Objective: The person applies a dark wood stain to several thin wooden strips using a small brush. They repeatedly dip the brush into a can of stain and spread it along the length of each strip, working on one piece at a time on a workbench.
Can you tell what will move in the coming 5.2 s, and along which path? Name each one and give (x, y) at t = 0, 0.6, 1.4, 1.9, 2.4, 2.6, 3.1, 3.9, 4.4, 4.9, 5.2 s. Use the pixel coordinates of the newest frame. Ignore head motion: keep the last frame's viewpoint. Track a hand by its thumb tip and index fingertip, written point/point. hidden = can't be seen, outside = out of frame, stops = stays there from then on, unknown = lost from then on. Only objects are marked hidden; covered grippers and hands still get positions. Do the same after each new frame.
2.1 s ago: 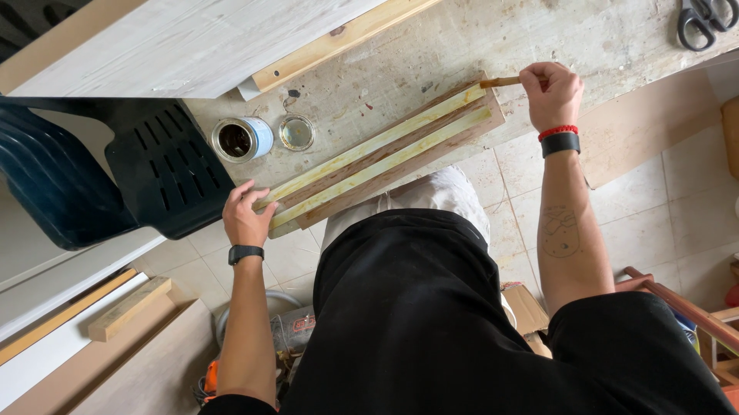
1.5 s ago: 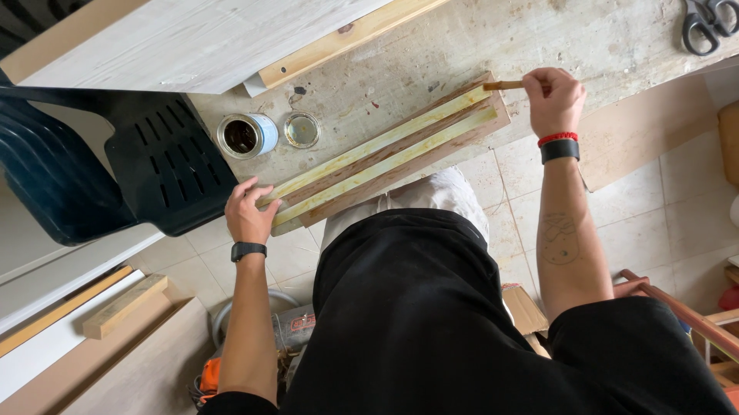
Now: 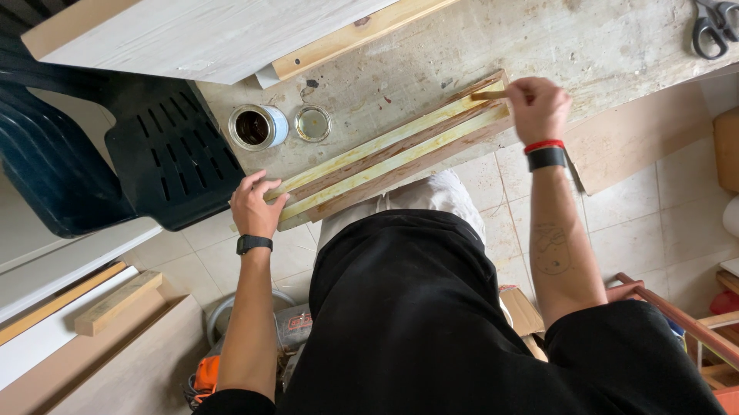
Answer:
small wooden-handled brush: (493, 95) (473, 103) (487, 107) (500, 89) (475, 103) (435, 94) (236, 127) (208, 118) (235, 115) (258, 116) (247, 112)
left hand: (285, 198)/(279, 185) (285, 197)/(279, 185) (284, 197)/(277, 184) (285, 197)/(279, 180) (292, 192)/(286, 174) (287, 193)/(274, 174) (266, 217)/(252, 202) (213, 225)/(200, 211) (203, 249)/(194, 237) (226, 249)/(215, 238) (227, 240)/(215, 228)
right hand: (513, 87)/(512, 88) (496, 96)/(494, 96) (497, 102)/(500, 102) (518, 92)/(516, 93) (493, 99)/(491, 94) (459, 99)/(456, 88) (240, 123)/(242, 118) (225, 110)/(220, 119) (255, 110)/(244, 109) (272, 111)/(270, 118) (264, 110)/(257, 116)

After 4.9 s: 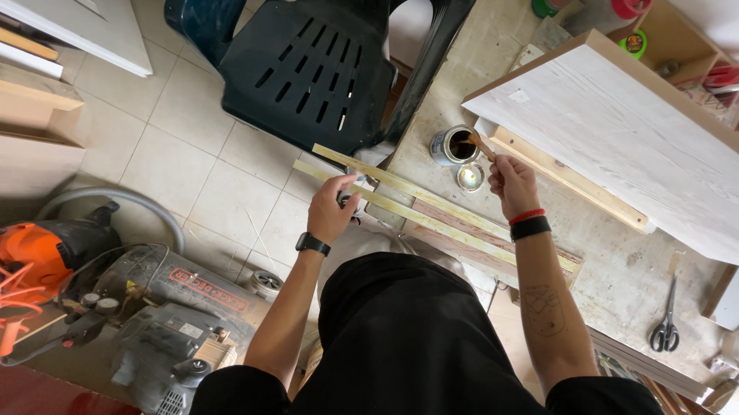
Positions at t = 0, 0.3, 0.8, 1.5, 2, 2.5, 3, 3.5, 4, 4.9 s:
small wooden-handled brush: (485, 149) (498, 145) (487, 146) (495, 144) (580, 134) (707, 118) (510, 156) (501, 179) (673, 78) (687, 109)
left hand: (360, 194)/(355, 178) (368, 189)/(365, 172) (375, 191)/(371, 175) (385, 186)/(382, 171) (395, 177)/(394, 160) (393, 183)/(392, 165) (448, 176)/(431, 159) (451, 179)/(442, 155) (544, 115)/(538, 51) (579, 60)/(575, 42)

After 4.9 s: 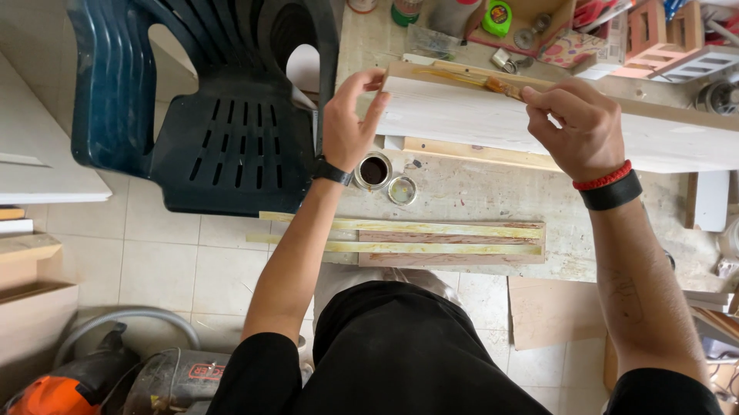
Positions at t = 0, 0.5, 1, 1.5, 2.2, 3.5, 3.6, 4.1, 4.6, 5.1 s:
small wooden-handled brush: (510, 91) (554, 86) (510, 97) (584, 105) (563, 103) (377, 199) stops
left hand: (387, 94)/(385, 75) (391, 94)/(384, 77) (390, 95)/(384, 77) (394, 97)/(387, 81) (396, 98)/(385, 79) (345, 174)/(356, 157) stops
right hand: (529, 95)/(533, 110) (580, 94)/(574, 87) (533, 111)/(525, 107) (592, 122)/(592, 121) (589, 110)/(581, 103) (388, 203)/(386, 201) (387, 200)/(384, 198) (387, 197)/(383, 194) (386, 197)/(383, 193) (385, 203)/(383, 195)

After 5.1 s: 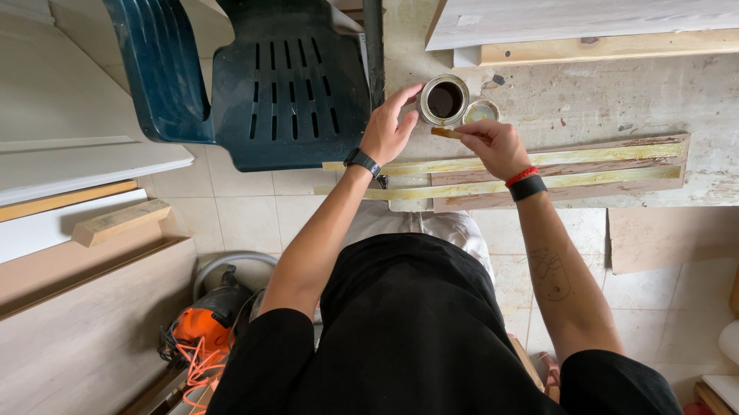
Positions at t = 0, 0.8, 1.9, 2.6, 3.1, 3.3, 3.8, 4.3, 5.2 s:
small wooden-handled brush: (451, 134) (454, 129) (459, 131) outside outside outside outside outside outside
left hand: (413, 111)/(423, 83) (412, 111)/(423, 83) (413, 111)/(422, 84) (483, 10)/outside (479, 6)/outside (475, 0)/outside outside (475, 1)/outside (472, 7)/outside
right hand: (463, 137)/(458, 127) (462, 133)/(458, 128) (468, 137)/(467, 131) outside (589, 11)/(571, 9) (559, 11)/(538, 22) (496, 12)/(475, 33) (498, 21)/(479, 20) (631, 12)/(608, 26)

